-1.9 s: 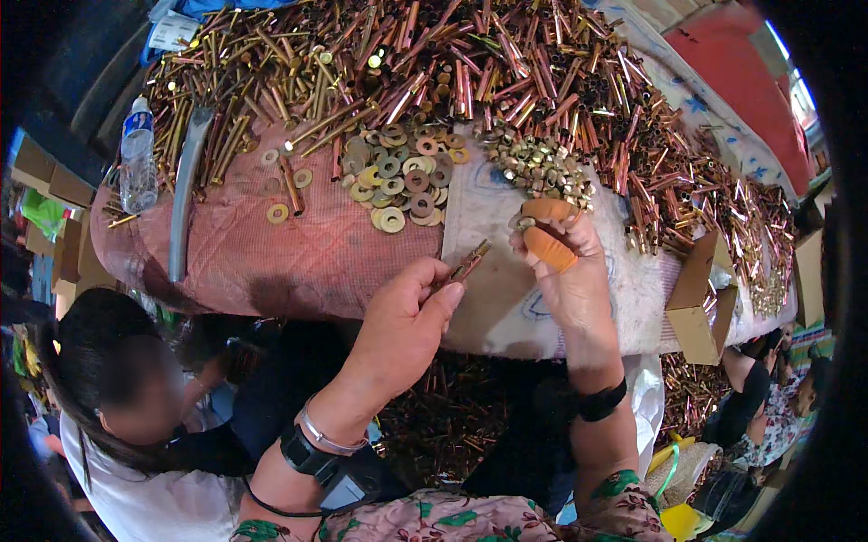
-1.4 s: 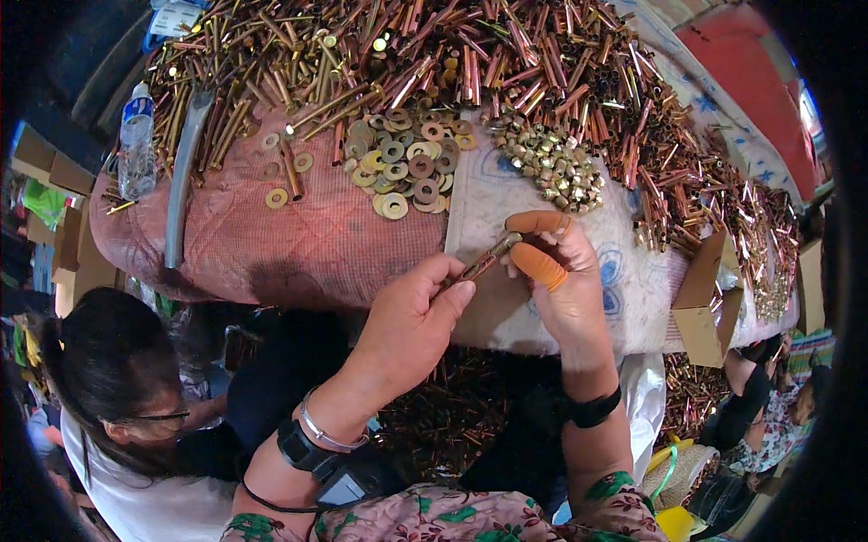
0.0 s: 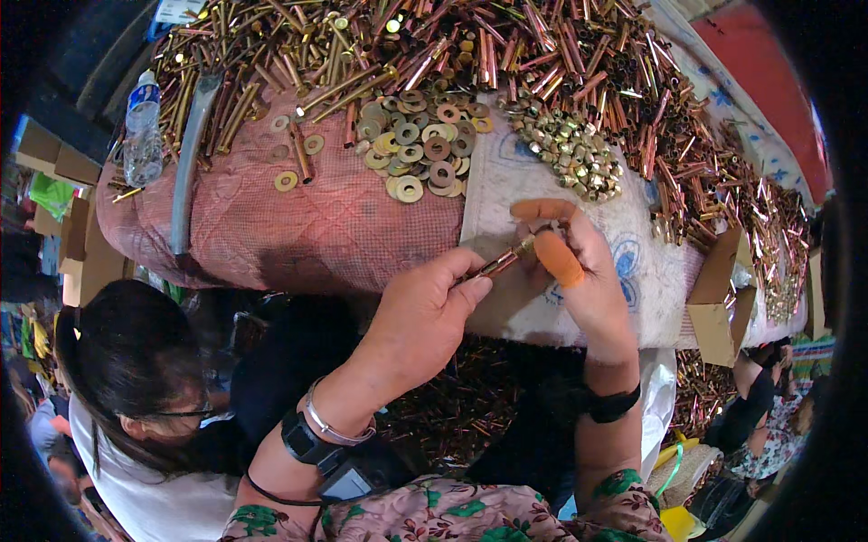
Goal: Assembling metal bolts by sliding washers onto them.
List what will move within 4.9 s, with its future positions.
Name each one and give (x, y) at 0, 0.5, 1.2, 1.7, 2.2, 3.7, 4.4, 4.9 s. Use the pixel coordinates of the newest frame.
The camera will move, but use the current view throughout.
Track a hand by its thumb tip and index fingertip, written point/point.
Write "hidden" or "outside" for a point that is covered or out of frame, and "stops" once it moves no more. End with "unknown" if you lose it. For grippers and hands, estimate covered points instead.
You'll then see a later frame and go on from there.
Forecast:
sleeved anchor bolt: (500, 262) (500, 263) (501, 281) (495, 276) (500, 280) hidden hidden hidden
brass hex nut: (529, 243) (526, 244) (530, 261) (523, 254) (524, 266) hidden hidden hidden
left hand: (484, 286)/(483, 283) (479, 288)/(481, 282) (485, 297)/(489, 302) (483, 291)/(490, 300) (483, 305)/(484, 304) (358, 145)/(336, 147) (334, 126)/(330, 104) (340, 118)/(334, 111)
right hand: (531, 238)/(533, 240) (530, 237)/(528, 235) (565, 211)/(543, 203) (544, 236)/(527, 226) (530, 242)/(523, 235) (460, 196)/(460, 180) (460, 200)/(461, 183) (464, 202)/(460, 183)

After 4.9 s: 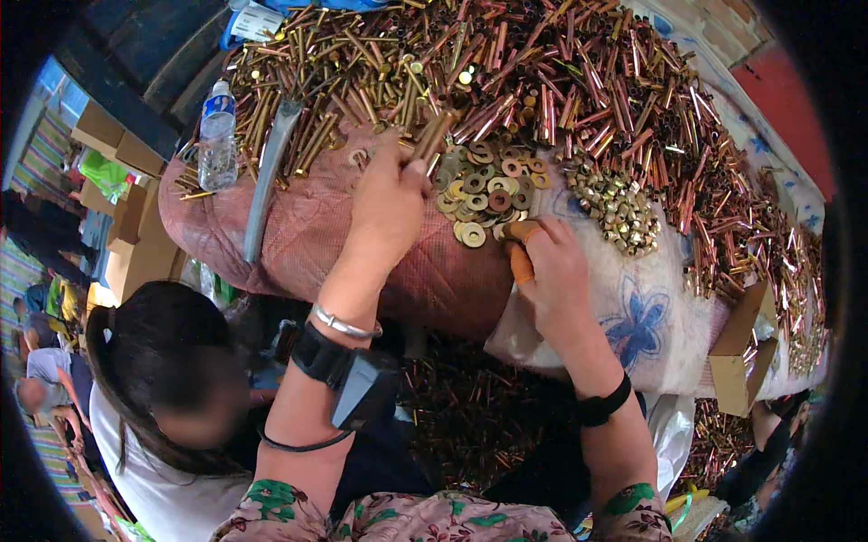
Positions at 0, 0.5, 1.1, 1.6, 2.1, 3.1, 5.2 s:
long brass bolt: (423, 140) (467, 217) (445, 286) (406, 378) hidden hidden (468, 245)
long brass bolt: (438, 140) (488, 226) (459, 337) (432, 422) hidden hidden (492, 240)
left hand: (418, 162)/(412, 154) (469, 250)/(468, 245) (444, 312)/(451, 315) (403, 398)/(419, 405) (477, 424)/(477, 419) (480, 478)/(475, 454) (485, 274)/(485, 275)
right hand: (519, 249)/(518, 232) (544, 239)/(546, 214) (485, 296)/(478, 280) (441, 446)/(432, 411) (465, 513)/(478, 458) (474, 516)/(483, 472) (574, 247)/(575, 240)

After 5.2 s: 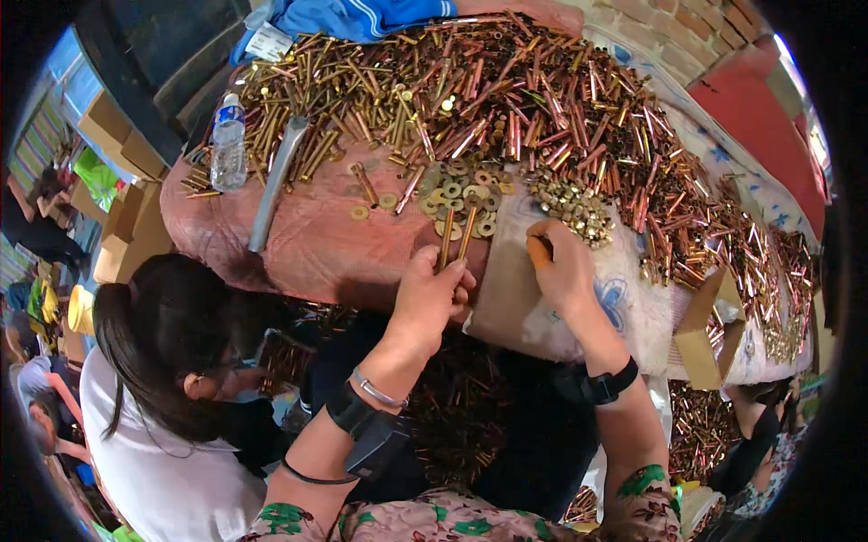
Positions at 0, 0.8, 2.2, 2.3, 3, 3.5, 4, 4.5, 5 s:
long brass bolt: (446, 238) (394, 236) (464, 255) (455, 255) (470, 257) (469, 260) (474, 266) (471, 268) (453, 257)
long brass bolt: (467, 234) (413, 224) (485, 255) (488, 254) (503, 263) (503, 268) (508, 275) (505, 277) (482, 270)
copper-colored sleeve: (408, 191) hidden (484, 248) (486, 251) (502, 262) (500, 267) (505, 274) (501, 275) (487, 254)
left hand: (461, 263)/(461, 264) (419, 254)/(420, 252) (469, 276)/(476, 281) (466, 276)/(472, 280) (484, 283)/(482, 287) (486, 284)/(480, 286) (492, 291)/(485, 290) (488, 292)/(482, 289) (475, 281)/(473, 279)
right hand: (536, 242)/(538, 236) (429, 202)/(411, 187) (476, 276)/(482, 270) (474, 278)/(479, 272) (572, 237)/(577, 226) (553, 250)/(544, 246) (551, 254)/(537, 247) (545, 259)/(540, 252) (521, 262)/(528, 252)

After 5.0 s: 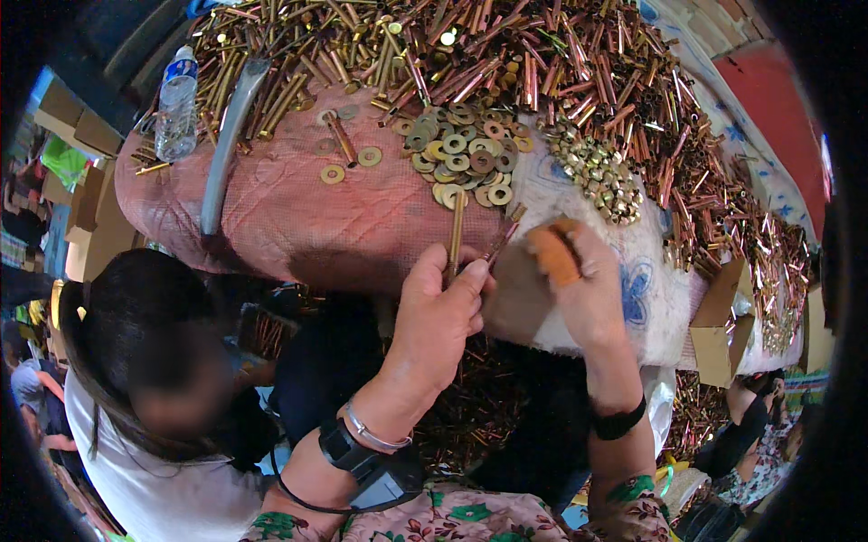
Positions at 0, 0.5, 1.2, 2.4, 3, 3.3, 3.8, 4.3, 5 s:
long brass bolt: (456, 233) (459, 241) (406, 226) (454, 233) (478, 248) (478, 252) (489, 258) (496, 265) (503, 274)
long brass bolt: (494, 252) (500, 243) (449, 217) (494, 261) (511, 258) (514, 261) (526, 265) (531, 274) (532, 287)
copper-colored sleeve: (505, 236) (583, 204) hidden hidden hidden hidden hidden hidden hidden
copper-colored sleeve: hidden hidden (522, 169) (514, 241) (510, 259) (513, 262) (523, 267) (529, 275) (532, 287)
brass hex nut: hidden hidden hidden hidden (562, 218) (560, 226) (555, 242) (559, 253) (557, 273)
left hand: (484, 267)/(482, 263) (478, 269)/(479, 268) (435, 252)/(437, 253) (474, 265)/(482, 262) (489, 279)/(493, 280) (495, 285)/(496, 285) (504, 288)/(501, 291) (506, 294)/(504, 296) (508, 305)/(502, 301)
right hand: (541, 240)/(548, 228) (580, 166)/(571, 150) (501, 191)/(498, 178) (537, 209)/(522, 199) (586, 230)/(588, 220) (560, 220)/(567, 211) (566, 244)/(563, 230) (568, 259)/(561, 239) (561, 260)/(562, 270)

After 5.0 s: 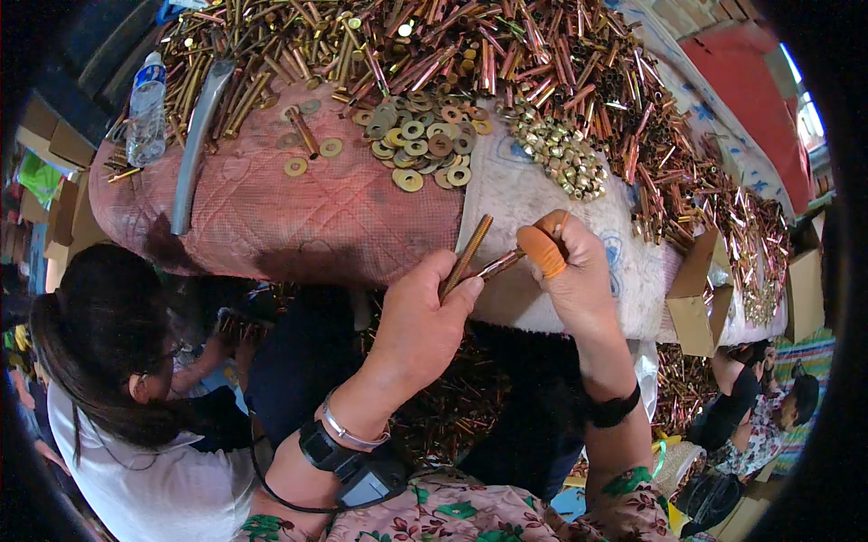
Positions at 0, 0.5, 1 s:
long brass bolt: (498, 264) (497, 271) (498, 282)
copper-colored sleeve: (498, 264) (497, 271) (498, 282)
right hand: (525, 236)/(528, 246) (529, 241)/(533, 256) (522, 257)/(521, 262)

